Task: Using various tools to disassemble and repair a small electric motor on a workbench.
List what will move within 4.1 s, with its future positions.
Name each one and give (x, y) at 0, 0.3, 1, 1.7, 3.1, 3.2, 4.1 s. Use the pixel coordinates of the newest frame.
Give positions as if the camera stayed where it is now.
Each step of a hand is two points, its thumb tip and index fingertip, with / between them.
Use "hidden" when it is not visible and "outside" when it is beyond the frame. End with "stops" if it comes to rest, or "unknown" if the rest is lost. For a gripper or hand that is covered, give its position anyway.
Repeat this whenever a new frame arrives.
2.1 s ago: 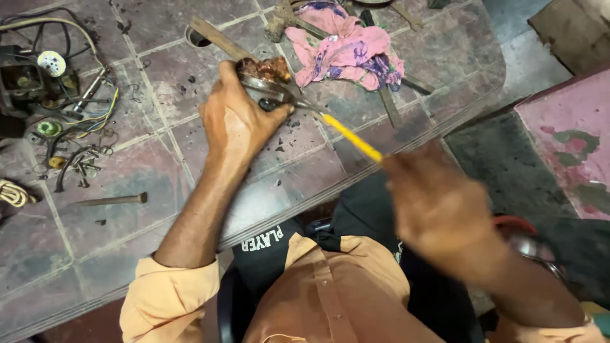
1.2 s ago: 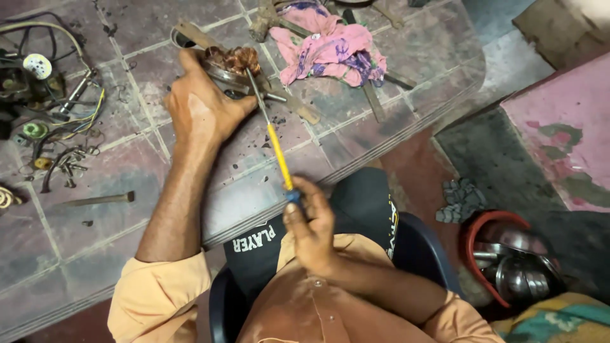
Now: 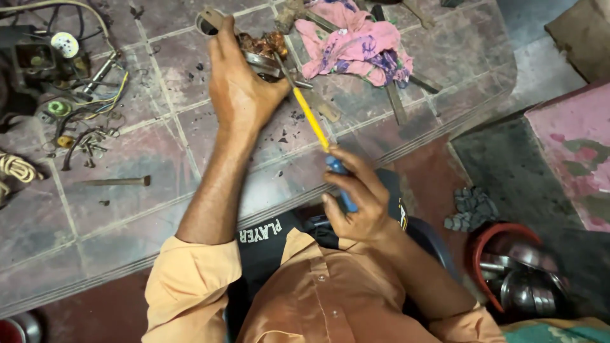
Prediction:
small motor stator with copper windings: (262, 55) (268, 58) (276, 68) (273, 69) (279, 78) (283, 82) (279, 89)
yellow screwdriver with blue handle: (314, 123) (321, 92) (330, 5) (319, 102) (371, 64) (366, 70) (458, 118)
left hand: (290, 70)/(230, 17) (287, 79)/(242, 27) (296, 94)/(258, 35) (292, 94)/(255, 37) (296, 115)/(268, 35) (299, 117)/(270, 34) (290, 118)/(245, 59)
right hand: (325, 191)/(328, 174) (349, 147)/(362, 158) outside/(445, 22) (361, 198)/(361, 177) (568, 7)/(497, 41) (566, 47)/(499, 65) (585, 138)/(584, 163)

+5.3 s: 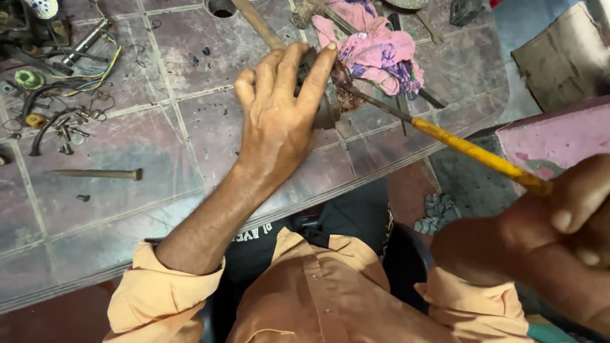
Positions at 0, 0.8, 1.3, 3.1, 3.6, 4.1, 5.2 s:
small motor stator with copper windings: (329, 91) (329, 90) (335, 87) (320, 130) (299, 129) (296, 135) (294, 121)
yellow screwdriver with blue handle: (491, 159) (484, 164) (300, 140) hidden (394, 62) (395, 92) (399, 143)
left hand: (315, 115)/(329, 49) (316, 108)/(329, 48) (322, 119)/(320, 52) (307, 165)/(325, 96) (289, 164)/(304, 95) (291, 169)/(310, 82) (281, 165)/(313, 85)
right hand: (584, 242)/outside (544, 193)/(591, 204) (140, 289)/(173, 242) unknown

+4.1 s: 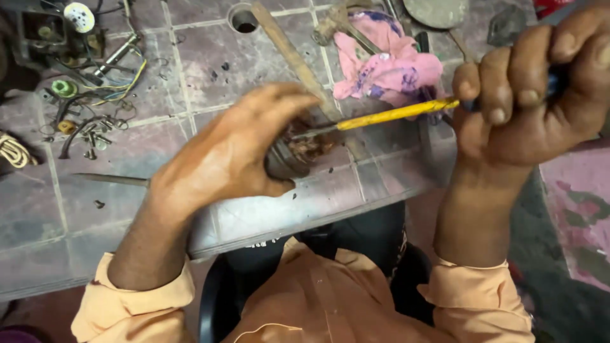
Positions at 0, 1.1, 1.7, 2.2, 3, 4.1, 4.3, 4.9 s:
small motor stator with copper windings: (297, 150) (298, 135) (311, 136) (312, 129) (282, 106) (302, 121) stops
yellow screwdriver with blue handle: (408, 111) (406, 166) (413, 153) (425, 116) (440, 183) (414, 181) (428, 183) (380, 211)
left hand: (291, 182)/(314, 98) (283, 176)/(319, 101) (298, 164)/(306, 87) (298, 167)/(300, 90) (284, 143)/(262, 70) (295, 156)/(274, 88) stops
right hand: (609, 50)/(557, 58) (599, 283)/(526, 247) outside/(574, 214) outside/(579, 134) outside/(562, 280) (598, 317)/(537, 273) outside/(552, 291) outside/(470, 322)

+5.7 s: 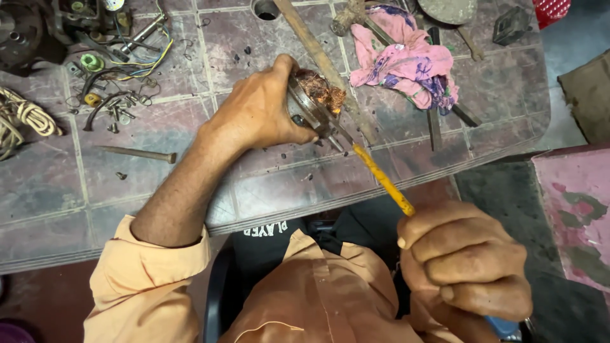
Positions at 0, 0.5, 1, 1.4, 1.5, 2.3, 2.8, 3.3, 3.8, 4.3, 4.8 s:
small motor stator with copper windings: (315, 101) (316, 100) (314, 99) (316, 101) (316, 102) (319, 99) (323, 109) (328, 105) (323, 119) stops
yellow screwdriver with blue handle: (389, 186) (383, 187) (400, 183) (383, 166) (382, 169) (358, 147) (373, 46) (382, 52) (402, 81) (352, 104) (417, 82)
left hand: (309, 136)/(289, 72) (308, 135)/(289, 71) (308, 137)/(287, 73) (309, 136)/(289, 72) (308, 136)/(288, 73) (313, 137)/(293, 59) (322, 139)/(324, 76) (329, 137)/(327, 69) (326, 159)/(327, 68) (334, 150)/(316, 77) (327, 149)/(323, 81)
right hand: (461, 321)/(461, 288) (412, 302)/(436, 287) (503, 340)/(479, 290) (500, 321)/(458, 259) (501, 325)/(458, 260) (439, 275)/(410, 226) outside/(434, 6) outside/(489, 10) (602, 85)/(474, 106) outside/(546, 46) outside/(568, 31)

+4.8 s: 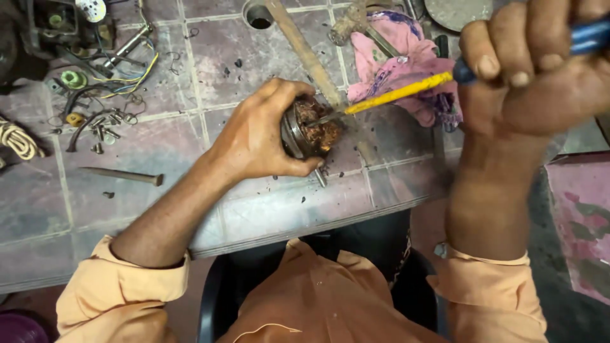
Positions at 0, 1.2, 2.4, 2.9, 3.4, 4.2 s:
small motor stator with copper windings: (312, 128) (308, 118) (314, 115) stops
yellow screwdriver with blue handle: (410, 91) (483, 122) (415, 98) (401, 112) (404, 108) (397, 113)
left hand: (314, 161)/(310, 90) (319, 166)/(303, 71) (314, 159)/(300, 65) stops
right hand: outside/(574, 41) outside (459, 139)/(469, 122) (422, 149)/(429, 140) (422, 140)/(427, 132) (352, 122)/(364, 109)

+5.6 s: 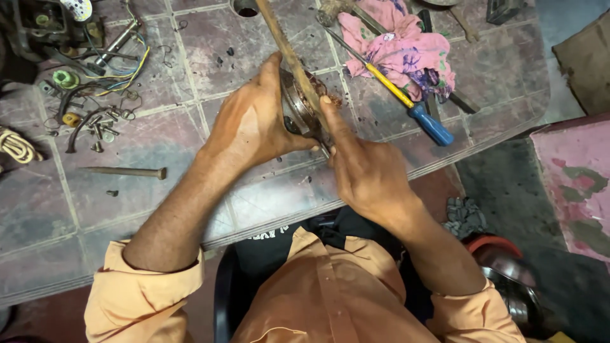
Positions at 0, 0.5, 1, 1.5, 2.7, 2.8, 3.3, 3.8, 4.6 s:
small motor stator with copper windings: (307, 105) (307, 100) (319, 117) (317, 102) (302, 92) (301, 99) (297, 93) (297, 89) (302, 90)
long rusty flat saw blade: (299, 74) (292, 73) (307, 95) (322, 98) (289, 65) (276, 55) (273, 48) (327, 65) (299, 67)
left hand: (309, 145)/(273, 49) (314, 137)/(276, 65) (324, 146)/(287, 95) (323, 138)/(280, 82) (313, 129)/(269, 74) (313, 128)/(265, 68) (313, 123)/(267, 67) (313, 127)/(265, 60) (316, 125)/(266, 70)
right hand: (338, 150)/(332, 99) (334, 142)/(319, 89) (364, 177)/(345, 123) (379, 183)/(361, 134) (346, 148)/(328, 99) (326, 122)/(311, 70) (327, 110)/(307, 53) (360, 136)/(362, 125) (340, 134)/(348, 127)

